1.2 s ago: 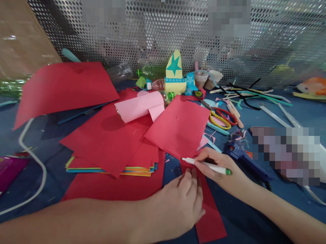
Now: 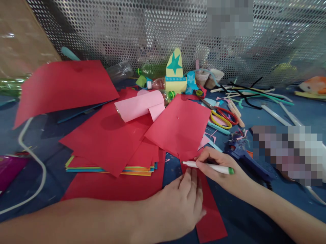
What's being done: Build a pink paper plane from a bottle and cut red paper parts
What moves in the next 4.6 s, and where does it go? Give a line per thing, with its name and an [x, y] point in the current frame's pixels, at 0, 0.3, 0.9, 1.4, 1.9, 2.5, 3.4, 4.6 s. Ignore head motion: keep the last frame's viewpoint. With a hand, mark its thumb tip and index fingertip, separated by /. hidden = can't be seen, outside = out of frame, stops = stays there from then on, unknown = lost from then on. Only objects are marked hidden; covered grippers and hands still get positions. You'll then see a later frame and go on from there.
white marker with green end: [210, 167] [210, 169] [210, 169] [210, 165] [212, 164] [222, 164] [229, 170] [236, 163]
left hand: [207, 211]/[199, 184] [207, 210]/[199, 183] [205, 210]/[201, 183] [206, 211]/[201, 183] [205, 212]/[201, 184] [205, 211]/[201, 182] [204, 211]/[201, 184] [214, 237]/[207, 191]
right hand: [196, 163]/[201, 168] [195, 165]/[200, 171] [196, 165]/[200, 171] [196, 161]/[199, 166] [199, 158]/[205, 165] [209, 158]/[217, 166] [214, 164]/[223, 173] [215, 158]/[226, 164]

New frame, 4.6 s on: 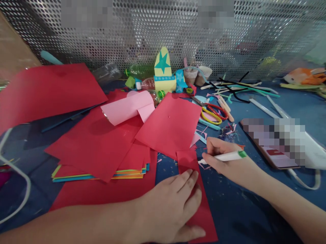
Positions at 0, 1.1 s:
white marker with green end: [224, 158] [216, 137]
red paper strip: [201, 195] [185, 191]
left hand: [206, 233]/[200, 188] [199, 195]/[188, 175]
right hand: [204, 155]/[215, 160] [207, 137]/[204, 126]

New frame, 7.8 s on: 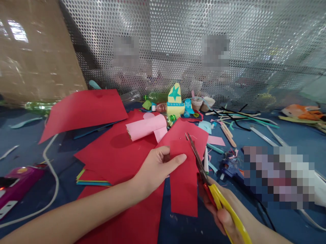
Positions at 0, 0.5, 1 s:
red paper strip: [183, 176] [171, 168] [164, 164]
left hand: [189, 155]/[179, 164] [182, 146]/[181, 156] [181, 145]/[181, 149]
right hand: [223, 216]/[200, 198] [226, 213]/[204, 199] [228, 211]/[207, 199]

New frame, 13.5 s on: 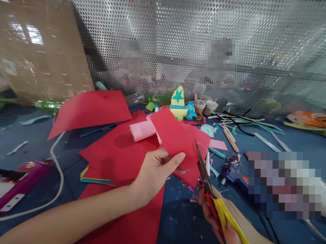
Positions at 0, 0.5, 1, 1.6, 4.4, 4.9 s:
red paper strip: [174, 138] [175, 139] [175, 139] [177, 143] [186, 180] [192, 187]
left hand: [188, 155]/[189, 156] [188, 153]/[185, 159] [186, 151]/[184, 157] [188, 158]/[188, 166] [187, 153]/[181, 164] [190, 158]/[171, 174]

